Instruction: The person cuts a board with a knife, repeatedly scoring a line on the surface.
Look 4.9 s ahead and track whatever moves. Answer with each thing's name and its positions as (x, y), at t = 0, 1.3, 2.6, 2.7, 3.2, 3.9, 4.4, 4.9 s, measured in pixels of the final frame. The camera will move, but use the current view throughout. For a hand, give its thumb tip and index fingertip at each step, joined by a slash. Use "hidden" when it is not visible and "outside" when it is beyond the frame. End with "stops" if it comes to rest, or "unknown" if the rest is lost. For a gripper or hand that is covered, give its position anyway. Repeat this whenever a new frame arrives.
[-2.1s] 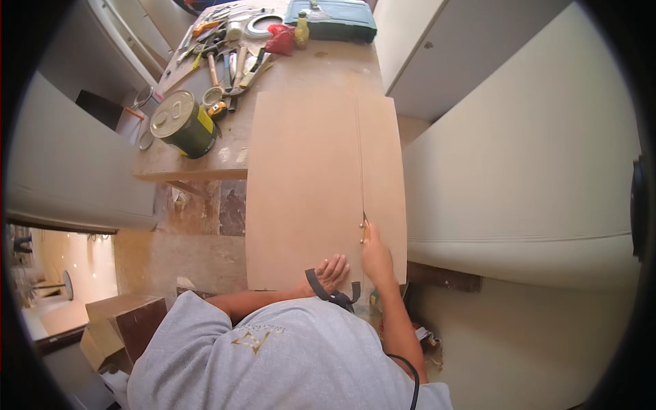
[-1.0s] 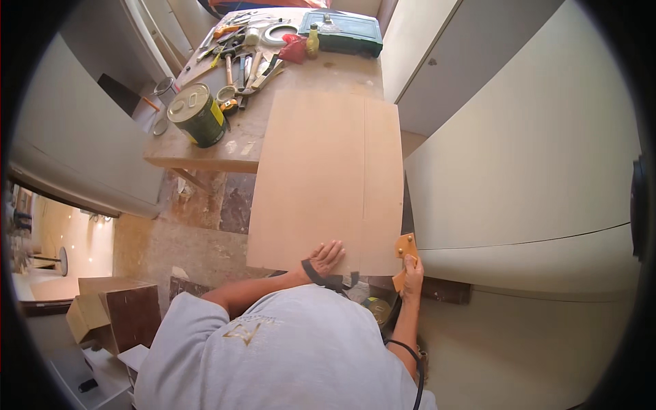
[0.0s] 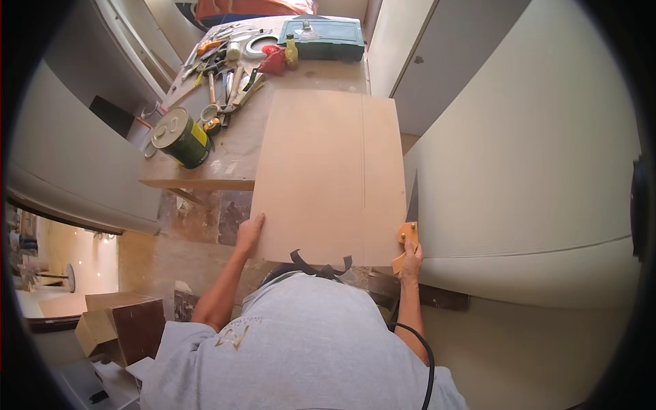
light brown wooden board: (330, 172) (349, 148) (349, 149) stops
hand saw with orange wooden handle: (409, 236) (417, 219) (388, 173) (396, 198) (385, 172) (395, 213) (391, 205) (385, 178)
left hand: (262, 212)/(263, 221) (291, 185)/(270, 169) (356, 156)/(347, 137) stops
right hand: (408, 237)/(408, 234) (416, 224)/(413, 228) (391, 183)/(395, 185) (401, 210)/(404, 210) (389, 181)/(392, 181) (397, 229)/(402, 224) (393, 220)/(397, 212) (388, 190)/(391, 187)

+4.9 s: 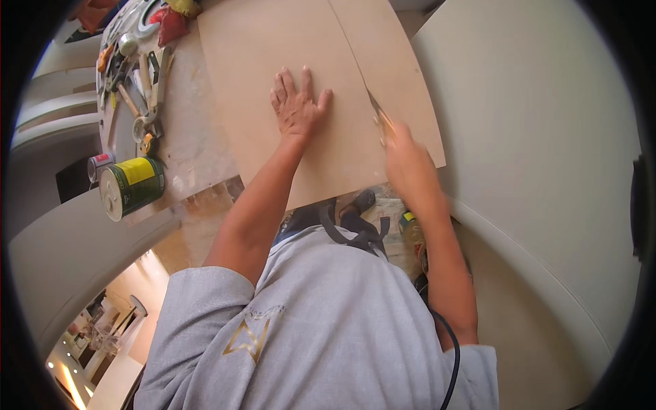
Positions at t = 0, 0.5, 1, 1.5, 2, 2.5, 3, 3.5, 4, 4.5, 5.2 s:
hand saw with orange wooden handle: (383, 119) (375, 96) (377, 95) (381, 95) (390, 124) (404, 168) (412, 189) (401, 159) (382, 119) (379, 101) (406, 168)
right hand: (392, 139)/(396, 128) (380, 107)/(386, 101) (381, 107)/(386, 107) (385, 108)/(390, 100) (393, 145)/(400, 140) (404, 192)/(412, 182) (415, 212)/(421, 196) (406, 183)/(413, 176) (387, 137)/(394, 131) (384, 113)/(392, 110) (408, 194)/(416, 185)

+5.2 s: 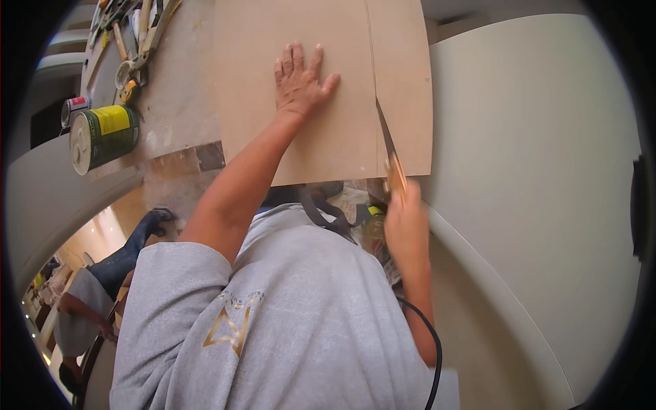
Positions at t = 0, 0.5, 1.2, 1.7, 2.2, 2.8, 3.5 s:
hand saw with orange wooden handle: (396, 168) (386, 127) (397, 199) (393, 168) (384, 121) (388, 141) (396, 204)
right hand: (393, 194)/(402, 186) (388, 150)/(395, 144) (395, 217)/(398, 211) (390, 194)/(398, 184) (386, 142)/(393, 140) (390, 165)/(395, 159) (392, 223)/(400, 210)

